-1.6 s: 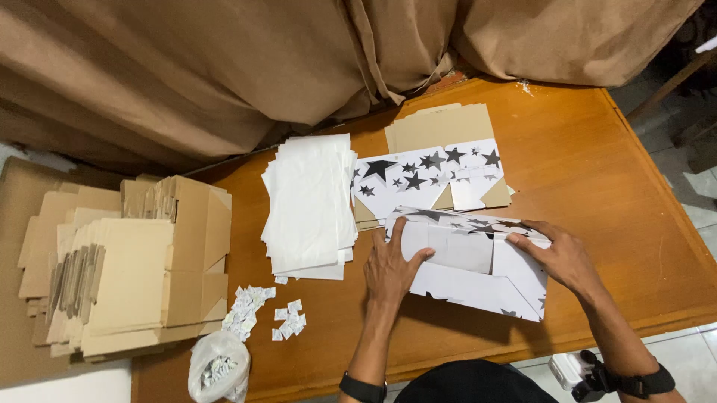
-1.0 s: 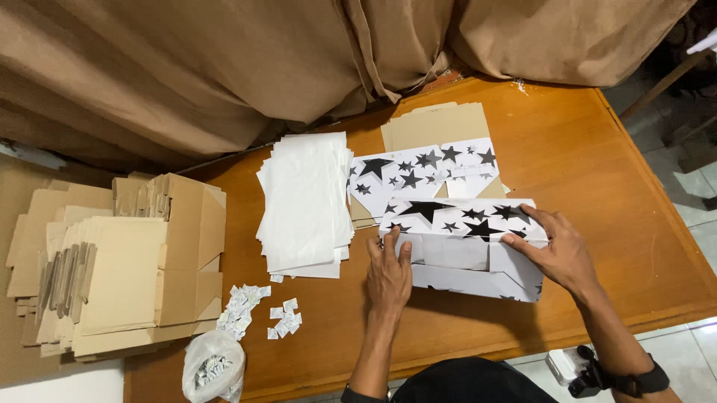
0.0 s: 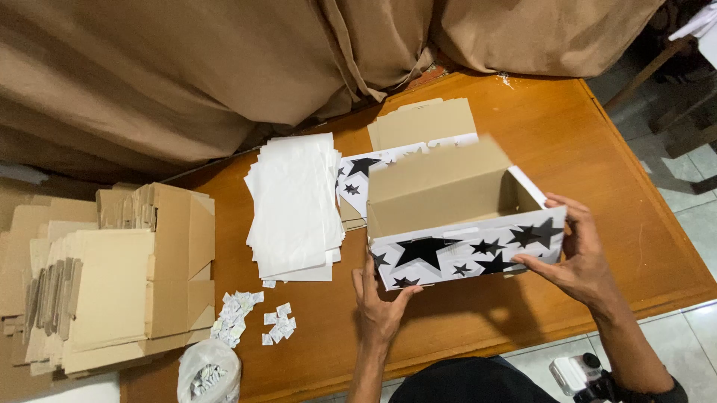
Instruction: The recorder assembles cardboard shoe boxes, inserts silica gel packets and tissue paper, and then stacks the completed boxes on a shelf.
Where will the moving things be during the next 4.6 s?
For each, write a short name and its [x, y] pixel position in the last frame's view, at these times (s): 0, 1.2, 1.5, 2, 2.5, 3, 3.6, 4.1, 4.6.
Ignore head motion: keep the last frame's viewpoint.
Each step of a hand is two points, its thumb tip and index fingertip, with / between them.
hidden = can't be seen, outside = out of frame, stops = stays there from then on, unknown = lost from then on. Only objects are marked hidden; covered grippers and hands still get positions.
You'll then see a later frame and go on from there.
star-patterned shoe box: [462, 224] [442, 230] [442, 228] [459, 215] [435, 210] stops
white tissue paper sheet: [294, 205] [294, 205] [294, 205] [294, 205] [294, 205] [294, 205] [283, 198] [274, 194] [254, 231]
left hand: [420, 288]/[372, 254] [407, 284]/[392, 263] [406, 281]/[393, 265] [422, 277]/[409, 260] [399, 307]/[364, 295] [330, 308]/[310, 294] [310, 260]/[305, 257] [306, 258]/[298, 245] [281, 267]/[282, 259]
right hand: [518, 259]/[545, 205] [488, 270]/[511, 230] [488, 261]/[508, 227] [504, 252]/[522, 216] [442, 284]/[439, 237] [354, 296]/[350, 259] [327, 255]/[318, 238] [314, 249]/[306, 242] [319, 259]/[329, 220]

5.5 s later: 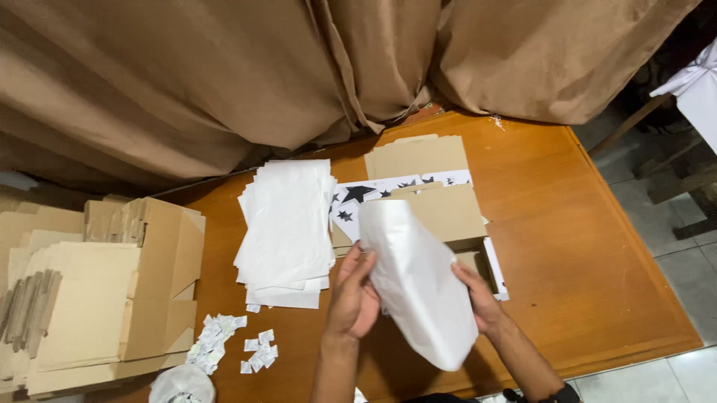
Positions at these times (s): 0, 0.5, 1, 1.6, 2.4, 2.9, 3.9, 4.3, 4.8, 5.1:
white tissue paper sheet: [417, 282] [429, 264] [440, 267] [435, 264] [440, 270] [437, 276] [445, 268] [445, 268] [460, 267] [444, 282]
left hand: [370, 257]/[378, 237] [363, 264]/[361, 264] [371, 282]/[368, 284] [374, 286]/[366, 283] [388, 283]/[371, 273] [388, 287]/[365, 276] [438, 281]/[416, 254] [440, 288]/[418, 253] [447, 278]/[430, 259] [393, 306]/[384, 294]
right hand: [456, 265]/[437, 262] [491, 253]/[493, 248] [495, 245]/[500, 242] [488, 250]/[505, 231] [504, 258]/[522, 235] [485, 262]/[504, 235] [465, 269]/[449, 240] [469, 270]/[450, 235] [475, 269]/[461, 249] [422, 294]/[418, 276]

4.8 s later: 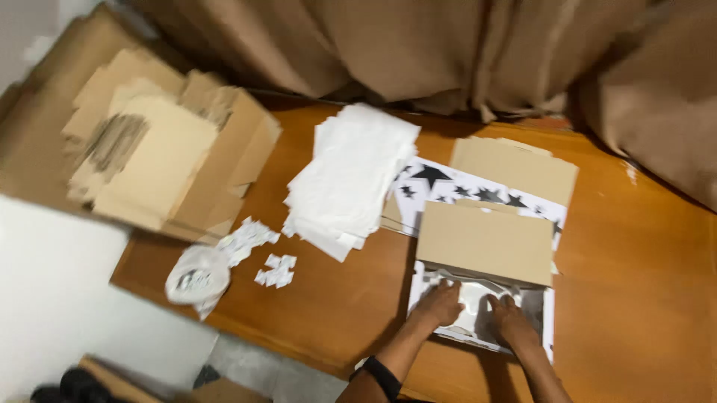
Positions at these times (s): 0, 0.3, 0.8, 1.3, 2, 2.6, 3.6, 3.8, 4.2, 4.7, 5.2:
star-patterned shoe box: [484, 274] [484, 274] [484, 274] [484, 274] [484, 274] [484, 274] [432, 267] [429, 264] [433, 259] [440, 263] [437, 264]
white tissue paper sheet: [479, 305] [465, 317] [429, 301] stops
small white silica gel packet: hidden hidden hidden [238, 290] [239, 284] [288, 279] [428, 293] stops
left hand: [463, 309]/[456, 282] [407, 314]/[402, 297] [264, 308]/[264, 305] [258, 294]/[258, 292] [259, 289]/[256, 277] [300, 275]/[300, 275] [391, 282]/[385, 272] [368, 282]/[367, 269] [369, 275]/[369, 260] [386, 233]/[378, 216] [379, 225]/[384, 224]
right hand: [493, 316]/[491, 290] [437, 316]/[443, 297] [272, 315]/[275, 299] [246, 296]/[247, 284] [256, 281]/[254, 274] [305, 279]/[308, 281] [476, 303]/[484, 288] [486, 305]/[497, 290] [479, 306]/[496, 291] [490, 276]/[520, 266] [505, 271]/[509, 264]

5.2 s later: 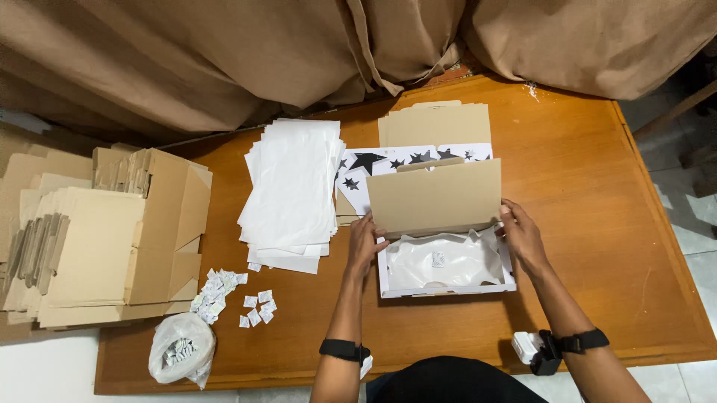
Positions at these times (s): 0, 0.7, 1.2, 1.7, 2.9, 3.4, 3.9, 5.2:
star-patterned shoe box: [440, 231] [452, 263] [451, 264] [452, 260] [452, 256] [452, 255] [453, 255] [431, 278]
left hand: [370, 217]/[375, 214] [396, 271]/[386, 256] [435, 313]/[427, 287] [432, 301]/[431, 289] [446, 304]/[444, 287] [448, 302]/[445, 290] [448, 300]/[447, 289] [422, 327]/[415, 323]
right hand: [501, 210]/[502, 202] [519, 256]/[520, 246] [469, 308]/[475, 283] [474, 302]/[467, 284] [466, 307]/[457, 294] [464, 309]/[456, 293] [467, 307]/[458, 292] [501, 269]/[510, 250]

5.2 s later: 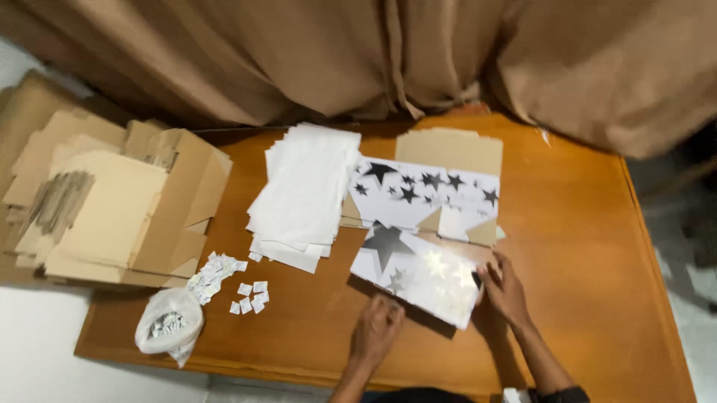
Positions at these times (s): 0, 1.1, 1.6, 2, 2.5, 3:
star-patterned shoe box: [417, 274] outside outside hidden hidden hidden
left hand: [402, 311]/[396, 307] outside unknown
right hand: [481, 268]/[492, 253] outside unknown

